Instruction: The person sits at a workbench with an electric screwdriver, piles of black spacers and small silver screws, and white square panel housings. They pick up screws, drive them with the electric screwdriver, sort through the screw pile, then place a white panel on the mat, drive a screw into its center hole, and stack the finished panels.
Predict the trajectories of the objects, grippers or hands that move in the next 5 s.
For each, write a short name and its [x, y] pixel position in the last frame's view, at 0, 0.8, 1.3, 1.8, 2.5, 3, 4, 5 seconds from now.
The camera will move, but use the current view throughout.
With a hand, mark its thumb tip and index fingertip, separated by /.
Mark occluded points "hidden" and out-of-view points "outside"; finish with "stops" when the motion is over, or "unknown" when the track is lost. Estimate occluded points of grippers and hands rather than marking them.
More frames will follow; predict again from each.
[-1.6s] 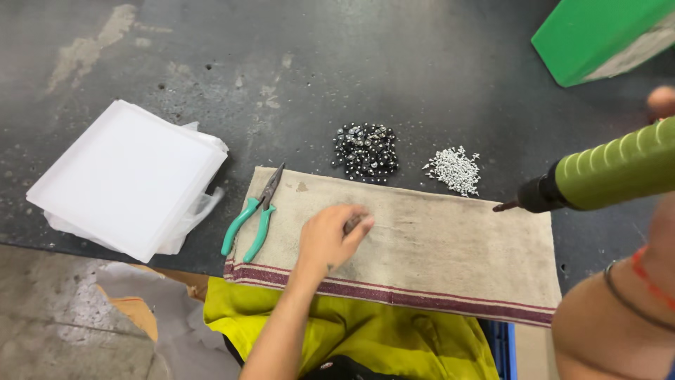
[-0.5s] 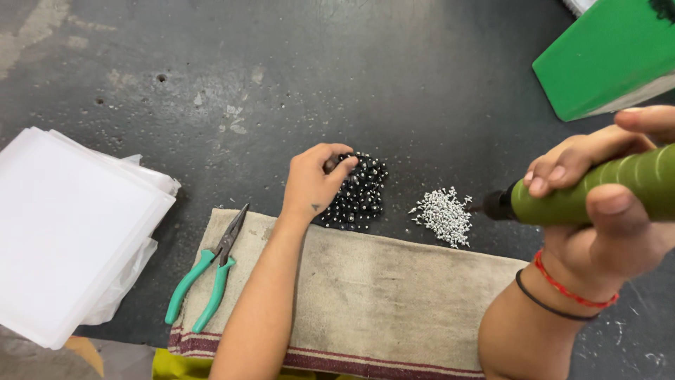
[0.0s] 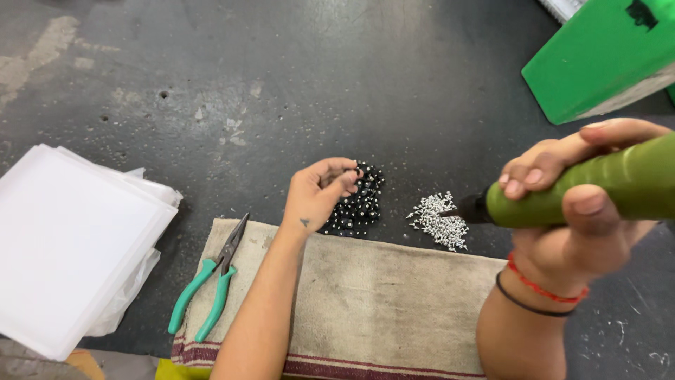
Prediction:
green electric screwdriver: [596, 188] [570, 188] [596, 183] [628, 179] [595, 183] [576, 182] [589, 183] [599, 188]
small black spacer: [355, 175] [350, 182] [346, 187] [367, 199] [397, 217] [398, 220] stops
left hand: [350, 172]/[355, 164] [345, 179]/[341, 154] [358, 189]/[367, 170] [390, 225]/[406, 206] [398, 223]/[411, 204] [396, 229]/[410, 210] [398, 232]/[412, 210] [398, 228]/[415, 215]
right hand: [577, 186]/[585, 149] [538, 202]/[548, 165] [550, 198]/[560, 163] [565, 212]/[563, 169] [534, 200]/[537, 158] [508, 203]/[513, 155] [516, 210]/[521, 162] [533, 217]/[535, 169]

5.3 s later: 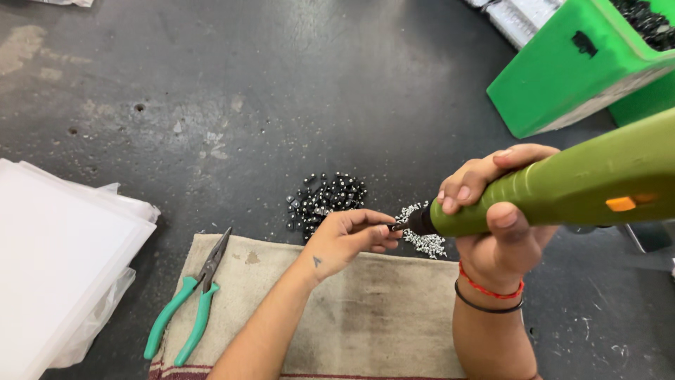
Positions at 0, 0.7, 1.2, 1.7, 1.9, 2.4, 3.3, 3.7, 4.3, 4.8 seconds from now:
green electric screwdriver: [559, 190] [561, 195] [588, 186] [592, 211] [598, 224] [583, 212] [576, 214] [571, 209] [575, 215] [565, 206]
small black spacer: [391, 227] [391, 230] [389, 233] [395, 235] [395, 239] [397, 241] [391, 233] [391, 235] stops
left hand: [381, 228]/[392, 223] [385, 226]/[384, 231] [379, 227]/[380, 233] [387, 235]/[381, 235] [391, 247]/[383, 238] [393, 244]/[394, 238] [384, 235]/[392, 225] [387, 238]/[393, 229] [389, 239]/[397, 229] [394, 246]/[397, 235]
right hand: [502, 207]/[501, 169] [515, 210]/[510, 169] [505, 218]/[500, 172] [558, 229]/[547, 180] [599, 250]/[570, 195] [551, 235]/[533, 180] [537, 233]/[529, 181] [525, 231]/[520, 181] [536, 236]/[526, 183] [514, 233]/[510, 181]

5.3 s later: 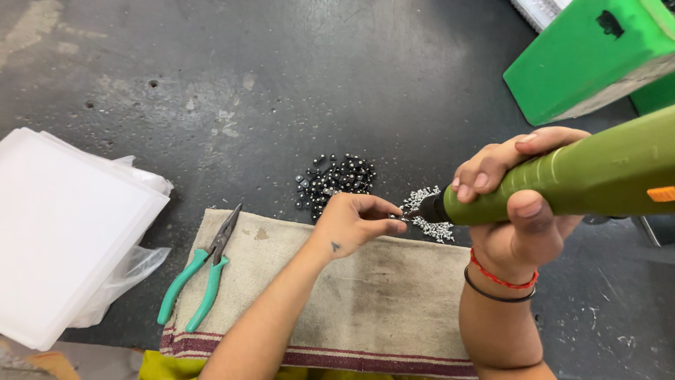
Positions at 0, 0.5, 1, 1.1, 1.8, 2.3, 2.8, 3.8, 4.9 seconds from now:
green electric screwdriver: [570, 179] [569, 177] [576, 176] [578, 175] [493, 190] [504, 189] [588, 185] [599, 187] [579, 176]
small black spacer: [397, 216] [399, 218] [399, 219] [399, 218] [408, 213] [410, 217] [406, 224] [404, 224] hidden
left hand: [399, 227]/[398, 216] [404, 228]/[401, 216] [402, 227]/[402, 216] [401, 227]/[401, 216] [406, 223]/[407, 211] [410, 228]/[411, 214] [406, 233]/[407, 221] [398, 231]/[406, 219] [334, 164]/[333, 158]
right hand: [526, 193]/[527, 149] [520, 199]/[517, 151] [522, 197]/[522, 151] [525, 205]/[519, 155] [507, 199]/[493, 165] [532, 201]/[511, 165] [564, 223]/[541, 156] [600, 220]/[568, 164] [583, 184]/[572, 151]

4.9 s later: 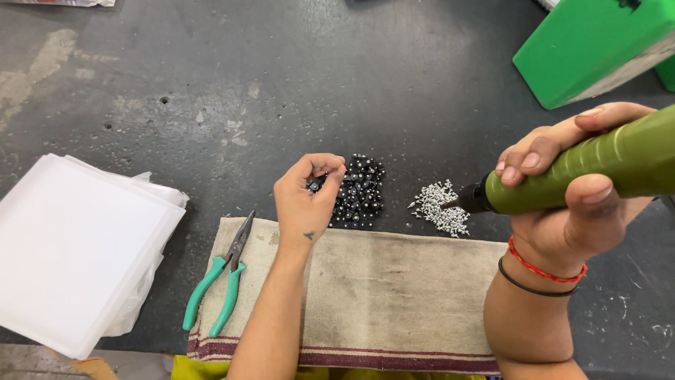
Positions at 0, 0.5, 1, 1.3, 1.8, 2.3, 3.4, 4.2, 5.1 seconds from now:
bunch of black spacers: [355, 191] [356, 190] [357, 192] [354, 191] [352, 191] [354, 193] [364, 190] [338, 191] [345, 189]
left hand: [337, 168]/[337, 162] [352, 217]/[347, 180] [346, 179]/[342, 167] [325, 162]/[333, 158] [333, 169]/[354, 154] [329, 159]/[354, 152] [385, 200]/[374, 165] [296, 149]/[305, 163] [326, 162]/[342, 146]
right hand: [594, 179]/[582, 142] [597, 186]/[585, 147] [603, 185]/[589, 147] [603, 185]/[589, 147] [607, 186]/[585, 147] [603, 186]/[585, 147] [600, 187]/[581, 145] [610, 192]/[584, 148] [609, 193]/[583, 147]

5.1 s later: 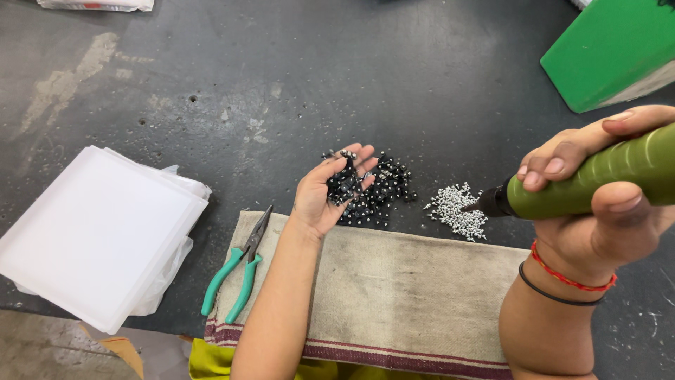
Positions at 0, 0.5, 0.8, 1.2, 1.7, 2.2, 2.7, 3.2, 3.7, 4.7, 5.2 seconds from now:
green electric screwdriver: [603, 177] [603, 178] [606, 179] [608, 177] [613, 179] [617, 178] [617, 179] [629, 179] [625, 176] [633, 179] [625, 179]
bunch of black spacers: [359, 188] [376, 191] [376, 191] [375, 192] [346, 191] [351, 188] [362, 194] [373, 188] [351, 189] [373, 186] [363, 191]
left hand: [341, 161]/[357, 146] [332, 153]/[347, 138] [394, 206]/[376, 161] [379, 171]/[369, 169] [286, 146]/[295, 156] [283, 142]/[323, 125] [332, 152]/[326, 133] [382, 192]/[374, 175] [299, 140]/[312, 157] [386, 199]/[375, 178] [346, 148]/[341, 163]
right hand: [627, 197]/[603, 150] [623, 194]/[601, 149] [624, 194]/[604, 149] [620, 187]/[605, 148] [633, 196]/[611, 151] [637, 195]/[614, 149] [633, 194]/[614, 147] [645, 191]/[621, 149] [641, 190]/[622, 148] [651, 191]/[627, 152] [647, 198]/[620, 153]

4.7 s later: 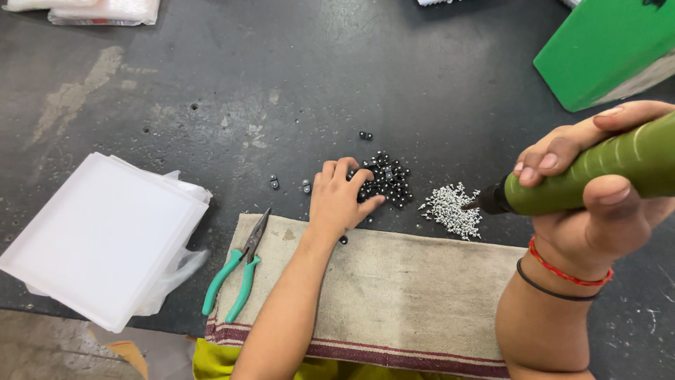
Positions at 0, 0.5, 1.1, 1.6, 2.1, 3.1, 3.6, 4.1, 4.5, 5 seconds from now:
green electric screwdriver: [601, 170] [593, 171] [592, 172] [590, 168] [592, 170] [555, 171] [557, 168] [574, 192] [595, 222] [595, 222]
bunch of black spacers: [367, 187] [356, 191] [354, 192] [357, 191] [358, 191] [378, 181] [378, 181] [374, 180] [362, 182] [352, 190]
left hand: [380, 199]/[369, 178] [339, 149]/[336, 164] [269, 148]/[309, 150] [338, 251]/[328, 162] [340, 240]/[326, 161] [368, 171]/[328, 139] [362, 180]/[332, 146] [358, 186]/[331, 152] [342, 219]/[311, 164] [328, 234]/[306, 170]
right hand: [614, 181]/[598, 145] [611, 188]/[591, 146] [610, 185]/[591, 146] [608, 182]/[589, 142] [608, 185]/[592, 145] [587, 156]/[561, 156] [592, 138]/[562, 148] unknown

